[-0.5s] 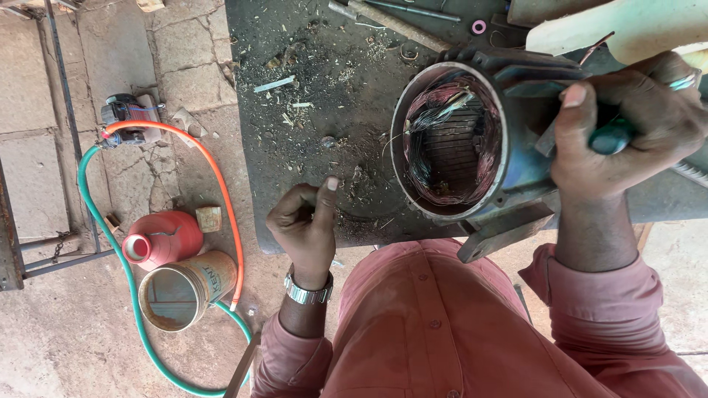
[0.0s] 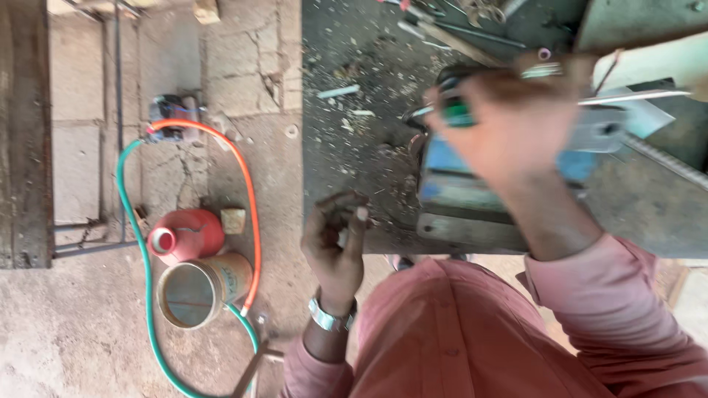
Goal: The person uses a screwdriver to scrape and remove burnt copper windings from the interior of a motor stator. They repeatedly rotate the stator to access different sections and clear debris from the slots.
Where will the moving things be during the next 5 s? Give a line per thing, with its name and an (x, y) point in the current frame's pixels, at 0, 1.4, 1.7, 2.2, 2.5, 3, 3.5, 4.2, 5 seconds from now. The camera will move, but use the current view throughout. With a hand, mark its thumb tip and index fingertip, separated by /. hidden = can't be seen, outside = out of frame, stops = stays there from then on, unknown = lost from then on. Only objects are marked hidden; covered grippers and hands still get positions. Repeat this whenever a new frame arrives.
blue finned motor stator: (498, 171) (453, 110) (456, 93) (426, 71) (428, 74) (440, 43) (445, 43) (444, 40) (450, 41)
green-handled screwdriver: (451, 111) outside (568, 57) (525, 84) (511, 76) (578, 66) (646, 230) (613, 255) (595, 235)
left hand: (361, 214)/(349, 195) (407, 160)/(448, 144) (364, 37)/outside (476, 119)/(469, 88) (463, 38)/(462, 23) outside outside outside outside
right hand: (446, 99)/(486, 115) (464, 32)/(488, 2) (540, 51)/(549, 47) (494, 70)/(498, 59) (482, 65)/(493, 28) (553, 60)/(560, 39) (674, 238)/(684, 225) (614, 273)/(610, 255) (604, 229)/(586, 217)

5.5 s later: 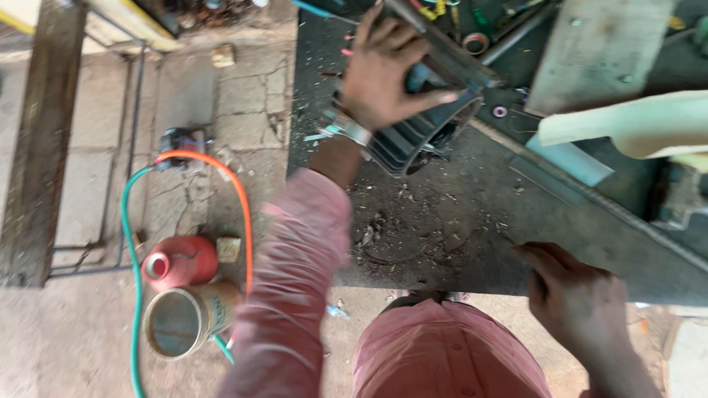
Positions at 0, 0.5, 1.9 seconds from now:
blue finned motor stator: (415, 99) (401, 101) (395, 108)
green-handled screwdriver: (522, 252) (532, 268) (564, 277)
left hand: (455, 100)/(434, 42) (428, 97)/(398, 22) (456, 100)/(436, 55)
right hand: (535, 270)/(518, 250) (542, 295)/(524, 280) (582, 296)/(564, 285)

